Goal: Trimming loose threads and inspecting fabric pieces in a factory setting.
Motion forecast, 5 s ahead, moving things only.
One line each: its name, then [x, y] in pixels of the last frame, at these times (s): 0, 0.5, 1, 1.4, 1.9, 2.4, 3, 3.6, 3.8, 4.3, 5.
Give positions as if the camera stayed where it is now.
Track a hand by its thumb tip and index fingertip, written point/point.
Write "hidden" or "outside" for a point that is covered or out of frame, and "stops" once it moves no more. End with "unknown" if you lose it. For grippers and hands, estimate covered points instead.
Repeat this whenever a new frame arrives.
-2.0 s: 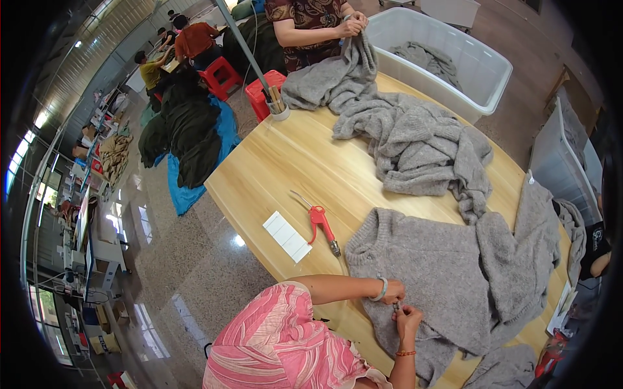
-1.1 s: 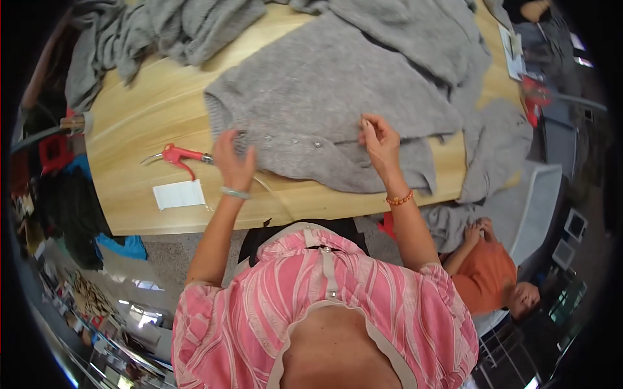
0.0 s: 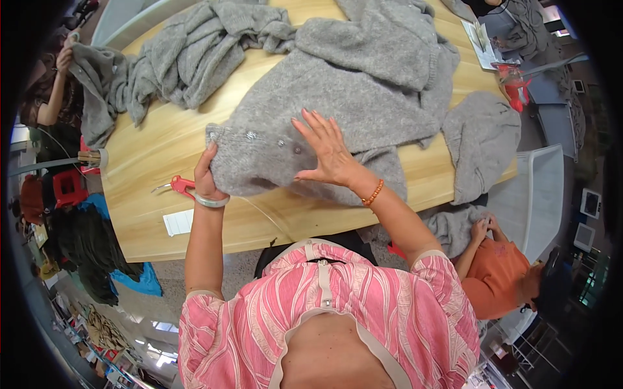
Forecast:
grey buttoned knit cardigan: [307, 126] [248, 131] [312, 154] outside hidden hidden hidden hidden hidden hidden hidden
red air blow gun: [181, 185] [181, 185] [181, 185] [181, 185] [181, 185] [179, 183] [350, 124] [480, 111] [481, 120] [461, 146] [459, 175]
grey knit cardigan with white label: [375, 44] [375, 44] [375, 44] [375, 44] [375, 44] [375, 44] [375, 44] [378, 22] [373, 29] [373, 76] [361, 76]
grey buttoned knit cardigan: hidden [436, 90] [436, 90] [436, 90] [436, 90] [436, 90] [436, 90] [436, 90] [448, 94] [424, 162] [426, 141]
left hand: [212, 145]/[227, 129] [159, 136]/[171, 112] [299, 154]/[311, 149] unknown
right hand: [300, 174]/[298, 121] [274, 136]/[256, 110] [308, 125]/[304, 117] [352, 130]/[329, 108] [409, 281]/[402, 242] [432, 295]/[423, 293] [322, 157]/[329, 146] [441, 141]/[441, 140] [446, 148]/[445, 149] [424, 167]/[426, 157] [421, 184]/[427, 183]

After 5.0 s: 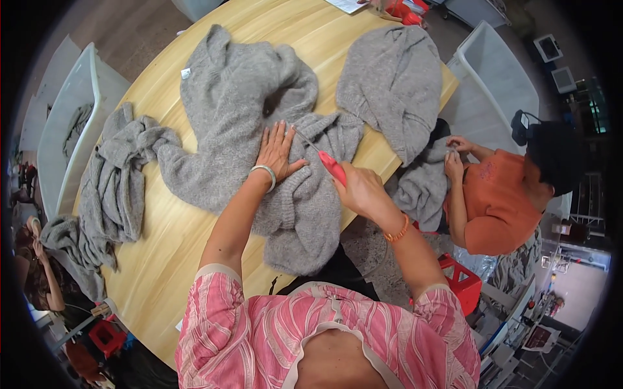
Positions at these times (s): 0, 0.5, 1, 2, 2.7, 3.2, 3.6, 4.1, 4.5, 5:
red air blow gun: [332, 167] [350, 196] [360, 188] [317, 168] [321, 151] [301, 189] [294, 211] [279, 180] [275, 142] [272, 129]
grey knit cardigan with white label: [234, 122] [236, 123] [238, 124] [200, 140] [208, 145] [206, 149] [206, 154] [204, 145] [204, 129] [202, 124]
left hand: [306, 162]/[293, 125] [302, 159]/[292, 129] [239, 173]/[237, 166] [211, 166]/[182, 159] [298, 198]/[297, 191] [250, 193]/[242, 186] [252, 198]/[246, 190] [243, 159]/[238, 155] [226, 130]/[221, 129] [239, 140]/[235, 133]
right hand: [340, 181]/[347, 174] [351, 209]/[357, 199] [356, 196]/[358, 180] [337, 181]/[335, 167] [346, 172]/[343, 163] [335, 205]/[329, 193] [334, 223]/[327, 211] [321, 200]/[316, 189] [309, 177]/[303, 163] [306, 166]/[304, 156]

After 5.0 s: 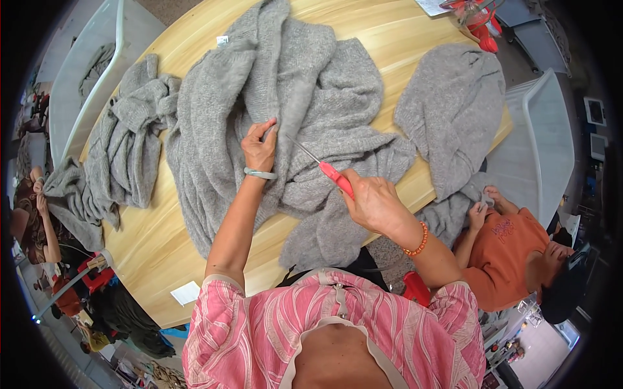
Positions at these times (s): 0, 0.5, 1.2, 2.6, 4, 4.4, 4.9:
red air blow gun: [335, 177] [325, 181] [325, 212] [492, 113] [290, 156] [275, 167] [281, 171]
grey knit cardigan with white label: [238, 112] [238, 114] [228, 136] [390, 63] [384, 70] stops
grey buttoned knit cardigan: [346, 151] [346, 151] [346, 151] [325, 170] [266, 199] [242, 222] [228, 225]
left hand: [276, 129]/[273, 120] [256, 133]/[256, 128] [267, 167]/[268, 160] [312, 167]/[309, 143] [242, 185]/[241, 171] [140, 195]/[135, 175] [53, 249]/[40, 175]
right hand: [347, 192]/[348, 179] [340, 193]/[341, 183] [339, 223]/[337, 209] [483, 120]/[483, 115] [289, 171]/[282, 166] [273, 189]/[264, 180] [281, 197]/[270, 177]

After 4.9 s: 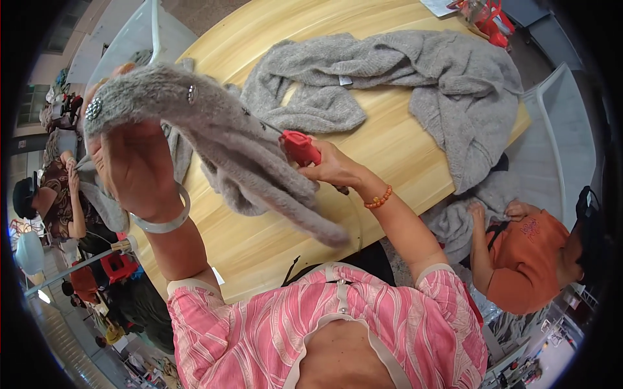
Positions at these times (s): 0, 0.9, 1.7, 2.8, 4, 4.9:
red air blow gun: [301, 148] [344, 181] [338, 187] [348, 184] [372, 188] [354, 186]
grey buttoned knit cardigan: [238, 146] [293, 155] [276, 148] [277, 146] [287, 143] [277, 144]
left hand: [100, 127]/[108, 84] [243, 135]/[242, 128] [276, 154]/[268, 154] [303, 155]/[308, 132] [310, 171]/[326, 150] [243, 179]/[241, 176]
right hand: [300, 171]/[291, 153] [356, 188]/[358, 179] [344, 195]/[346, 185] [351, 195]/[358, 186] [378, 198]/[383, 189] [353, 193]/[357, 188]

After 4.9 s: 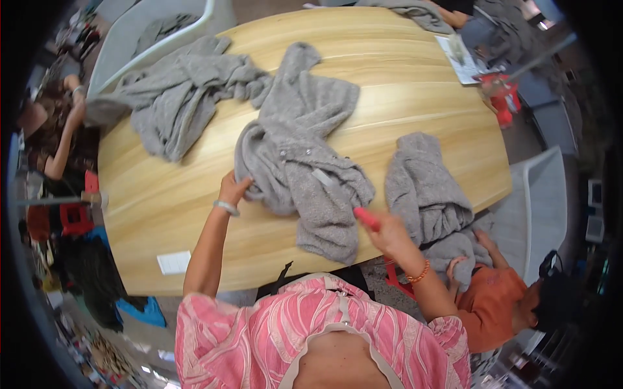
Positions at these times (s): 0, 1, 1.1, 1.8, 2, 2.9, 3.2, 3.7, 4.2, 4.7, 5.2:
red air blow gun: [366, 218] [368, 192] [359, 198] [357, 201] [336, 193] [388, 224] [411, 180] [428, 208] [366, 211] [355, 196] [364, 216]
grey buttoned knit cardigan: [297, 156] [319, 138] [328, 140] [341, 141] [355, 140] [349, 183] [351, 165] [359, 142] [349, 136] [346, 134] [350, 137]
left hand: [251, 178]/[247, 173] [252, 154]/[234, 138] [285, 160]/[271, 135] [293, 211]/[296, 203] [317, 223]/[319, 217] [239, 209]/[244, 204] [228, 130]/[233, 124] [343, 174]/[347, 150] [318, 169]/[311, 137] [322, 173]/[315, 141] [314, 181]/[315, 149]
right hand: [365, 224]/[367, 220] [373, 200]/[372, 194] [361, 204]/[359, 195] [355, 206]/[367, 210] [331, 216]/[339, 208] [377, 259]/[378, 257] [398, 199]/[400, 205] [421, 217]/[428, 215] [371, 221]/[376, 214] [359, 207]/[366, 201] [365, 228]/[373, 222]

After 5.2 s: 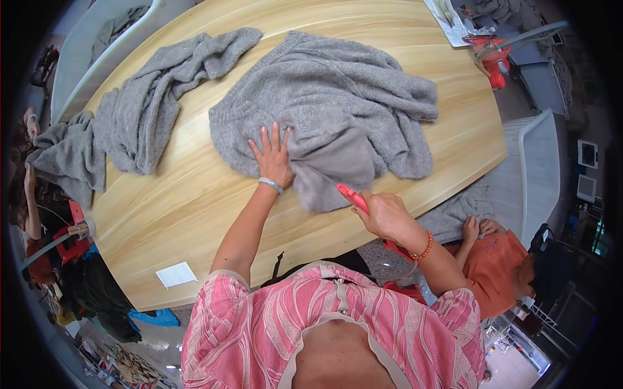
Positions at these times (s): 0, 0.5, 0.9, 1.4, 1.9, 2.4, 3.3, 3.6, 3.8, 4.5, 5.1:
red air blow gun: [352, 197] [345, 202] [362, 204] [348, 153] [417, 125] [397, 141] [330, 156] [321, 155] [318, 151] [328, 157] [335, 156]
grey buttoned knit cardigan: [326, 112] [329, 116] [333, 117] [367, 138] [433, 111] [444, 111] [443, 116] stops
left hand: [293, 162]/[289, 128] [295, 183]/[289, 166] [330, 189]/[330, 183] [301, 239]/[304, 216] [284, 211]/[272, 187] [277, 205]/[267, 183] [279, 198]/[270, 179] [277, 191]/[268, 170] [265, 192]/[258, 170] [256, 207]/[241, 187] [255, 297]/[256, 286]
right hand: [356, 210]/[364, 202] [355, 214]/[360, 208] [365, 214]/[365, 199] [353, 164]/[354, 143] [414, 135]/[417, 131] [395, 150]/[398, 144] [327, 162]/[330, 172] [317, 173]/[324, 178] [322, 178]/[327, 176] [329, 185]/[335, 182] [335, 185]/[339, 185]

